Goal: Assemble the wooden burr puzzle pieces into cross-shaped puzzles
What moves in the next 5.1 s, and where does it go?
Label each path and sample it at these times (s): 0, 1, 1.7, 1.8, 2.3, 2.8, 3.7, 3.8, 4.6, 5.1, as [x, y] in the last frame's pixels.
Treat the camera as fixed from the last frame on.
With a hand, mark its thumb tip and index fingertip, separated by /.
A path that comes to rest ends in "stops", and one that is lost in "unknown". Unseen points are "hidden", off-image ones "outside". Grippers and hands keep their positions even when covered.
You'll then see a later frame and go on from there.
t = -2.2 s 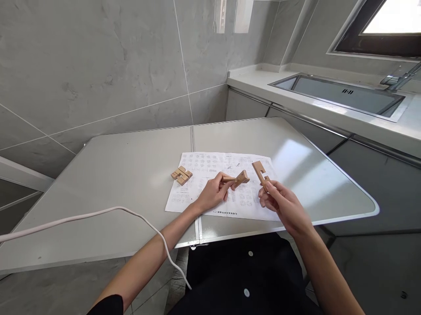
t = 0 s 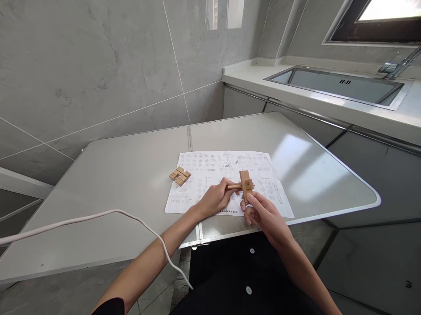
dark wooden cross burr puzzle: [241, 186] [242, 187] [244, 187] [244, 187] [242, 186] [241, 181] [268, 153] [268, 153] [269, 156] [269, 157]
left hand: [237, 189]/[237, 189] [237, 193]/[237, 194] [237, 192]/[237, 193] [238, 192]/[237, 192] [236, 201]/[237, 183] [237, 197]/[235, 175] [236, 198]/[239, 180] [235, 198]/[240, 181] [235, 198]/[240, 181] [230, 189]/[234, 178]
right hand: [248, 194]/[243, 200] [247, 194]/[244, 203] [245, 196]/[242, 204] [244, 196]/[242, 203] [240, 194]/[241, 204] [244, 187]/[242, 195] [269, 159]/[269, 164] [268, 159]/[269, 164] [268, 164]/[269, 167] [267, 179]/[270, 176]

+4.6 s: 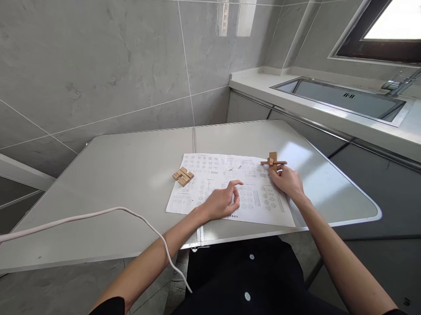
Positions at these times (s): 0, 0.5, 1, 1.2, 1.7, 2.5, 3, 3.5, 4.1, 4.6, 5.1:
light wooden burr puzzle pieces: [183, 177] [183, 177] hidden hidden hidden hidden hidden [190, 171] [194, 170] [231, 200] [231, 196]
left hand: [239, 201]/[244, 185] [234, 192]/[238, 181] [202, 169]/[188, 158] [198, 168]/[186, 161] [197, 167]/[187, 161] [197, 167]/[189, 163] [199, 167]/[190, 165] [198, 168]/[188, 165] [204, 168]/[195, 163] [245, 213]/[241, 194] [245, 208]/[241, 190]
right hand: [271, 170]/[272, 173] [271, 184]/[274, 182] [271, 189]/[269, 190] stops

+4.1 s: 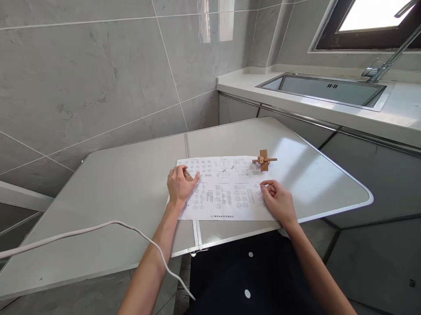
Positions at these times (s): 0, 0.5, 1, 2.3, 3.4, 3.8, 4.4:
light wooden burr puzzle pieces: [187, 176] [224, 201] [223, 198] [226, 202] [229, 195] [229, 195] [232, 191]
left hand: [197, 173]/[188, 169] [239, 213]/[234, 195] [238, 208]/[233, 191] [223, 217]/[224, 194] [237, 206]/[233, 185] [237, 208]/[234, 183] [235, 201]/[231, 180]
right hand: [263, 186]/[261, 188] [262, 186]/[261, 188] [263, 186]/[261, 188] [229, 215]/[235, 209] [241, 195]/[234, 192] [240, 197]/[234, 193] [237, 199]/[239, 196]

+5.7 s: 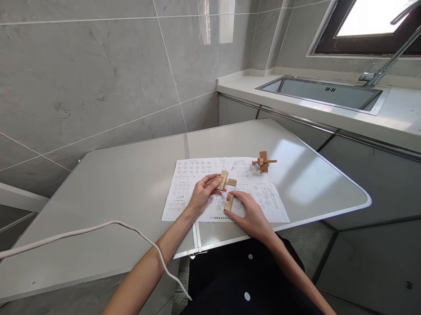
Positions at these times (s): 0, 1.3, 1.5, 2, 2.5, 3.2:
light wooden burr puzzle pieces: [226, 182] [233, 194] [232, 195] [233, 196] [233, 198] [266, 178]
left hand: [221, 180]/[222, 176] [237, 198]/[237, 183] [241, 213]/[239, 181] [242, 214]/[239, 185] [240, 216]/[242, 188] [233, 195]/[233, 187]
right hand: [227, 210]/[228, 194] [242, 192]/[238, 191] [242, 191]/[236, 192] [238, 195]/[235, 192] [241, 194]/[237, 201] [273, 174]/[276, 189]

